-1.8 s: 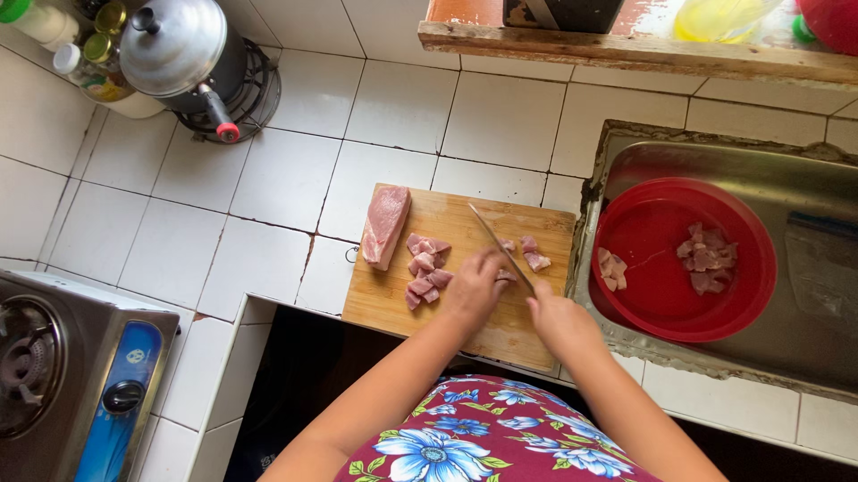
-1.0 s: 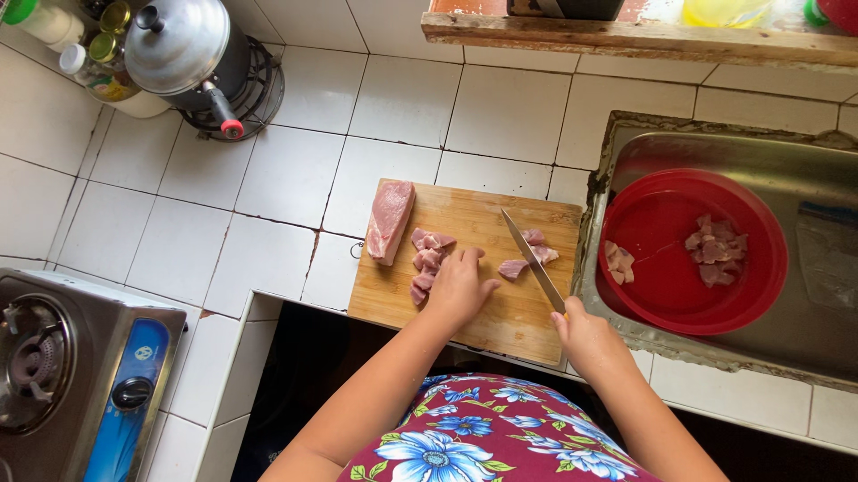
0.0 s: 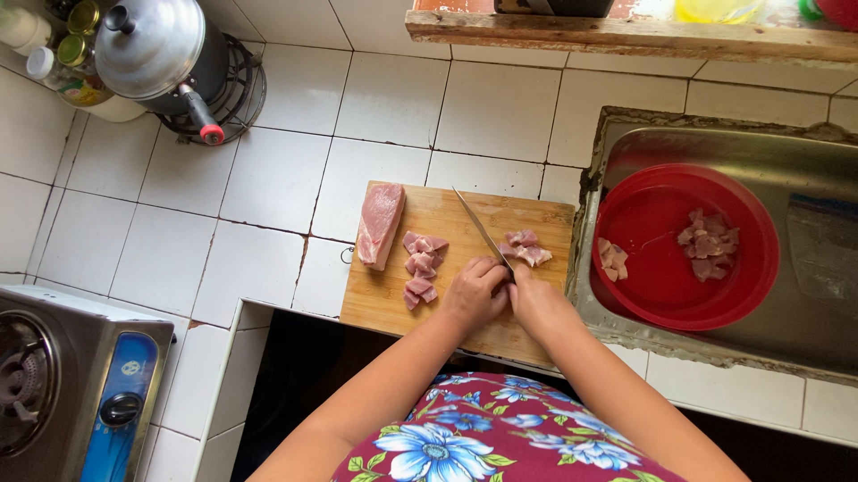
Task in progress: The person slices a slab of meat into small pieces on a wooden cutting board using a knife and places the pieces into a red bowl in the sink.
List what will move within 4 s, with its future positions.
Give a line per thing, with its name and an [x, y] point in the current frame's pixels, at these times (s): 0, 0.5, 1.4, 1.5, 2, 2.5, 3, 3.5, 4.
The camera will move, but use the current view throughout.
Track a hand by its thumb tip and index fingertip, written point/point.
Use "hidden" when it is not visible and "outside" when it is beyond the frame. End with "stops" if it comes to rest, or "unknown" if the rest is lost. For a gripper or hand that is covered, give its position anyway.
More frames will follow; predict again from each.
kitchen knife with yellow handle: [496, 250] [519, 282] [530, 271] [534, 269] [541, 303] [486, 260] [518, 302] [541, 277] [536, 280]
left hand: [506, 285]/[504, 275] [446, 250]/[446, 232] [494, 266]/[475, 256] [478, 263]/[467, 241] [493, 283]/[493, 273] [492, 283]/[491, 274] [449, 265]/[447, 260] [466, 271]/[470, 240] [444, 270]/[441, 257]
right hand: [512, 287]/[524, 279] [536, 321]/[554, 320] [545, 311]/[563, 313] [548, 310]/[565, 312] [565, 338]/[582, 331] [509, 295]/[519, 283] [543, 337]/[560, 339] [554, 315]/[571, 317] [553, 318]/[570, 317]

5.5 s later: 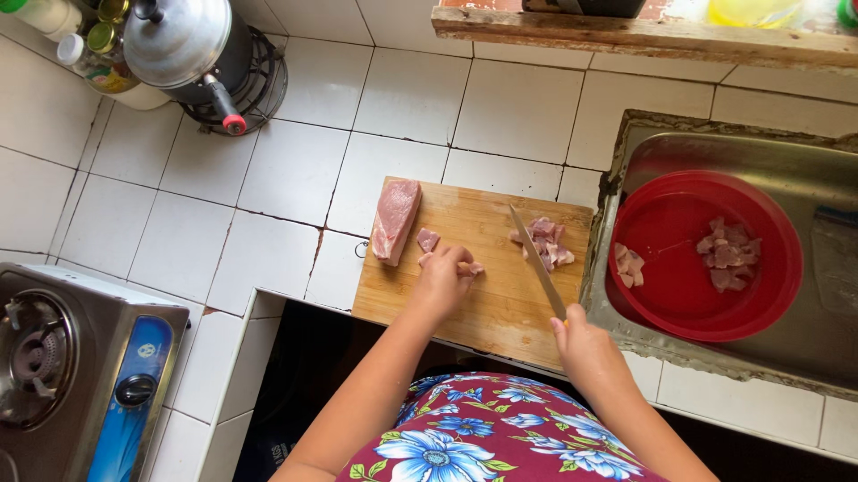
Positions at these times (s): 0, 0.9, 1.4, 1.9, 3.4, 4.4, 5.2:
kitchen knife with yellow handle: [544, 278] [545, 280] [539, 293] [533, 294] [514, 313] [542, 303] [549, 315]
left hand: [470, 274]/[468, 264] [465, 281]/[465, 272] [488, 282]/[483, 270] [492, 267]/[488, 259] [437, 297]/[437, 277] [487, 279]/[492, 273] [495, 290]/[502, 280]
right hand: [552, 321]/[570, 325] [561, 320]/[579, 318] [555, 334]/[572, 333] [551, 333]/[569, 336] [536, 344]/[555, 344] [563, 343]/[584, 340] [568, 356]/[590, 350]

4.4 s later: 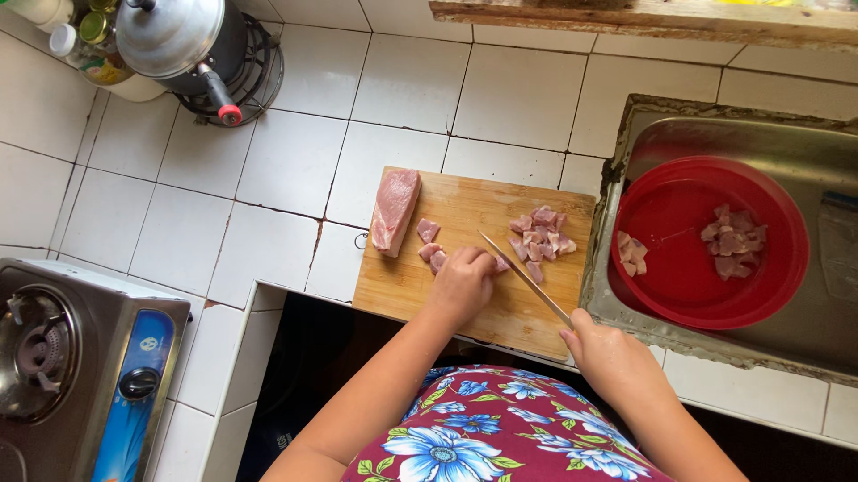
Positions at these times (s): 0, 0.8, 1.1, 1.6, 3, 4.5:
kitchen knife with yellow handle: [542, 295] [549, 307] [555, 308] [503, 269] [552, 287] [506, 288]
left hand: [486, 271]/[492, 265] [494, 282]/[501, 272] [497, 283]/[501, 273] [495, 281]/[497, 274] [490, 272]/[485, 253] [468, 262]/[466, 258]
right hand: [563, 335]/[584, 332] [568, 347]/[590, 341] [584, 351]/[602, 344] [524, 306]/[534, 289] [566, 325]/[587, 325] [522, 321]/[534, 314]

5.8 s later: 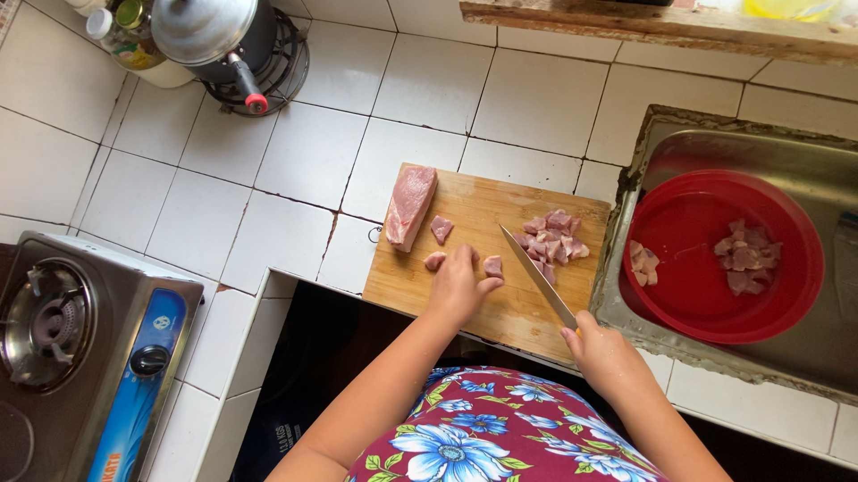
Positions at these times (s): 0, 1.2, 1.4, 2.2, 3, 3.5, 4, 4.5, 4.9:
kitchen knife with yellow handle: [550, 292] [506, 278] [545, 294] [544, 290] [551, 290] [550, 287] [561, 285] [539, 303] [547, 289]
left hand: [498, 282]/[473, 260] [490, 278]/[491, 270] [469, 271]/[471, 263] [455, 232]/[446, 219] [495, 268]/[506, 256] [507, 274]/[498, 257] [508, 273]/[515, 265] [452, 260]/[455, 257] [468, 267]/[460, 259]
right hand: [564, 331]/[582, 332] [526, 312]/[538, 307] [562, 329]/[576, 327] [559, 328]/[579, 330] [568, 329]/[588, 327] [563, 328]/[584, 329] [572, 326]/[591, 326] [555, 339]/[574, 340] [560, 327]/[580, 331]

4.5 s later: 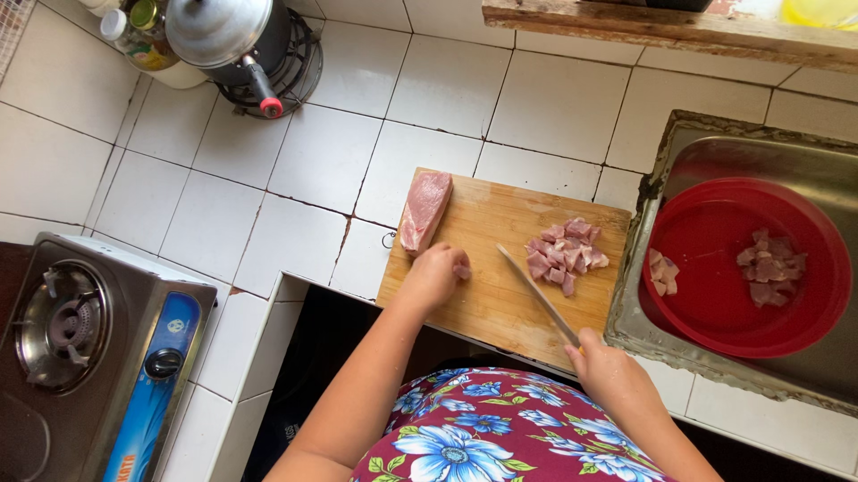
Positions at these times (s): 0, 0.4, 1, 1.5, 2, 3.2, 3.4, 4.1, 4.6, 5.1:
kitchen knife with yellow handle: [551, 311] [560, 297] [545, 314] [502, 283] [583, 286] [640, 259] [598, 275] [636, 256] outside [744, 271]
pile of diced raw meat: [566, 252] [566, 252] [566, 252] [566, 252] [566, 252] [591, 249] [590, 253] [639, 250] outside [851, 278]
left hand: [463, 266]/[465, 263] [479, 273]/[470, 265] [491, 291]/[496, 284] [492, 292]/[493, 285] [506, 264]/[504, 258] [570, 292]/[539, 216] [581, 289]/[548, 212] [634, 260]/[610, 212] [812, 290]/[790, 209] [670, 266]/[672, 236]
right hand: [568, 348]/[587, 349] [573, 336]/[593, 340] [570, 350]/[590, 346] [521, 316]/[534, 308] [591, 325]/[600, 326] [641, 290]/[643, 288] [609, 303]/[613, 295] [648, 297]/[660, 298] outside [770, 320]/[757, 298]

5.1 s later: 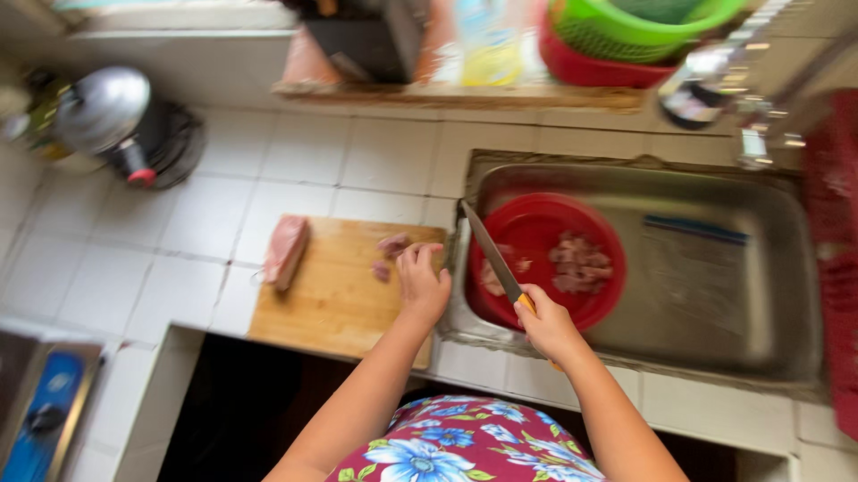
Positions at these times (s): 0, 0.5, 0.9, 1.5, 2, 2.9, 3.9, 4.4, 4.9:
kitchen knife with yellow handle: [501, 269] [416, 286] [430, 293] [581, 276] [453, 281] [586, 303] [382, 300] [394, 294] [395, 276]
slab of raw pink meat: [284, 252] [284, 252] [284, 252] [284, 252] [284, 252] [284, 252] [305, 234] [332, 264] [344, 265]
left hand: [445, 271]/[437, 246] [381, 277]/[383, 246] [408, 266]/[409, 260] [515, 257]/[530, 231] [388, 266]/[378, 250] [530, 255]/[520, 231] [311, 247]/[290, 232] [321, 268]/[324, 257] [343, 295]/[324, 270]
right hand: [518, 306]/[519, 291] [434, 309]/[438, 294] [441, 320]/[443, 311] [584, 328]/[595, 302] [471, 320]/[471, 296] [579, 351]/[587, 333] [390, 338]/[399, 323] [395, 334]/[403, 333] [397, 321]/[405, 310]

